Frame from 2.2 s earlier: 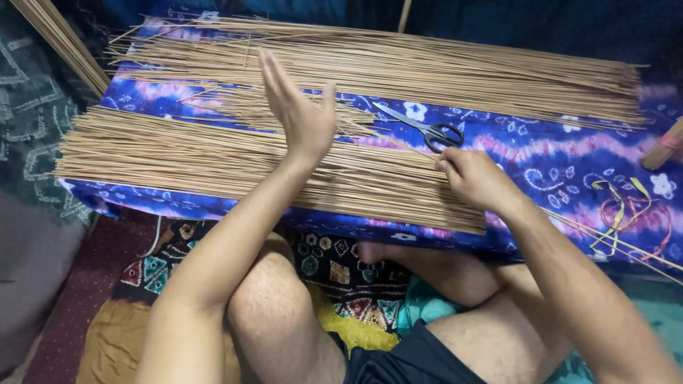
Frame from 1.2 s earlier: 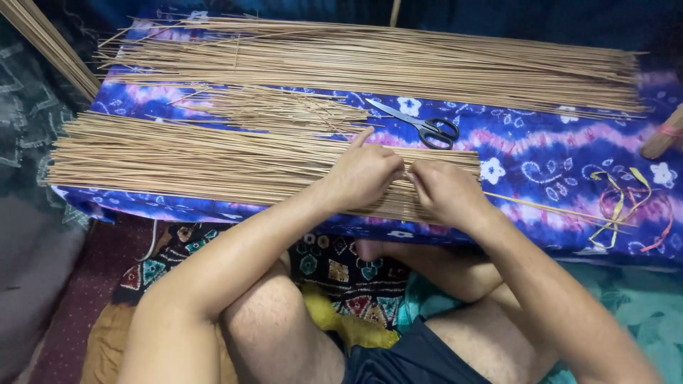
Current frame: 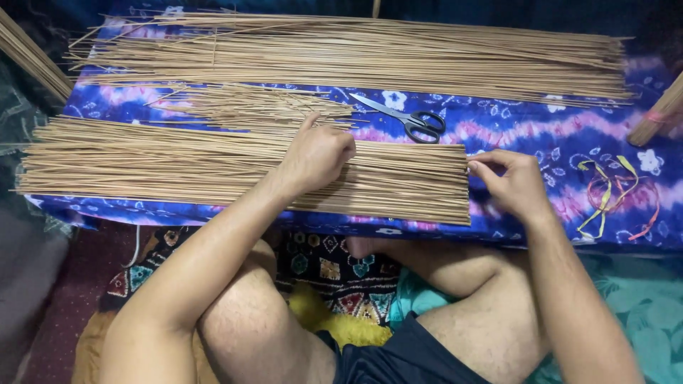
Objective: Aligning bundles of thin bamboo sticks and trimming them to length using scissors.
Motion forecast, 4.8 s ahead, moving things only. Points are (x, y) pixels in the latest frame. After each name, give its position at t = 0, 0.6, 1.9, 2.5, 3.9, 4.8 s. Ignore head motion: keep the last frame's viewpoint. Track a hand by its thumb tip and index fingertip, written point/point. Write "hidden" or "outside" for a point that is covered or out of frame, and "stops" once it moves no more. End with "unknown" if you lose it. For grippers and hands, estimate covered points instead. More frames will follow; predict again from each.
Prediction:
long thin bamboo stick: hidden hidden (380, 111) (319, 120) (201, 161) hidden
left hand: (347, 157)/(346, 154) (359, 160)/(356, 158) (366, 171)/(363, 134) (338, 121)/(332, 110) (354, 68)/(355, 69) (357, 148)/(364, 145)
right hand: (474, 168)/(471, 166) (477, 179)/(476, 177) (454, 182)/(483, 148) (398, 97)/(397, 88) (393, 78)/(396, 76) (399, 153)/(400, 151)

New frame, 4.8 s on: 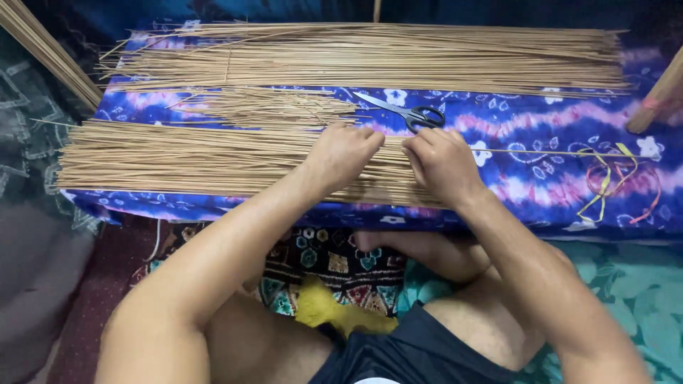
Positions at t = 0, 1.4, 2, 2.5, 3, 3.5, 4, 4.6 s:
long thin bamboo stick: hidden hidden (253, 152) (223, 171) (222, 171) (222, 165) (227, 159) (253, 154)
left hand: (367, 144)/(375, 141) (384, 146)/(384, 148) (356, 162)/(355, 160) (330, 179)/(326, 178) (333, 179)/(327, 175) (326, 167)/(324, 170) (315, 157)/(320, 152) (351, 155)/(356, 154)
right hand: (408, 148)/(409, 147) (475, 157)/(471, 151) (471, 168)/(469, 166) (461, 182)/(462, 182) (469, 181)/(469, 178) (465, 180)/(466, 176) (475, 139)/(481, 125) (474, 155)/(490, 137)

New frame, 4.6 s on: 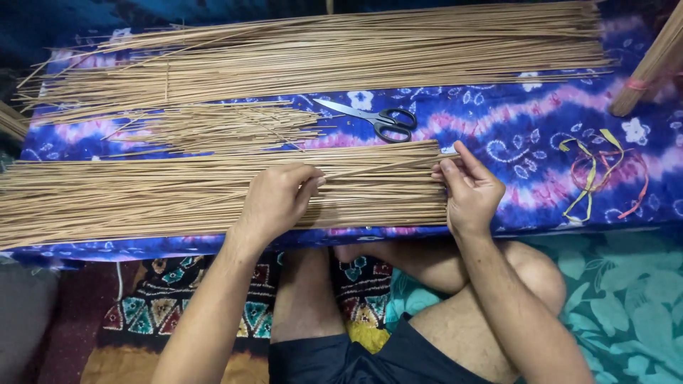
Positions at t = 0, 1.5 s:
long thin bamboo stick: (203, 199) (250, 209)
left hand: (313, 184)/(318, 182) (335, 207)/(329, 209)
right hand: (446, 164)/(461, 143) (368, 215)/(365, 210)

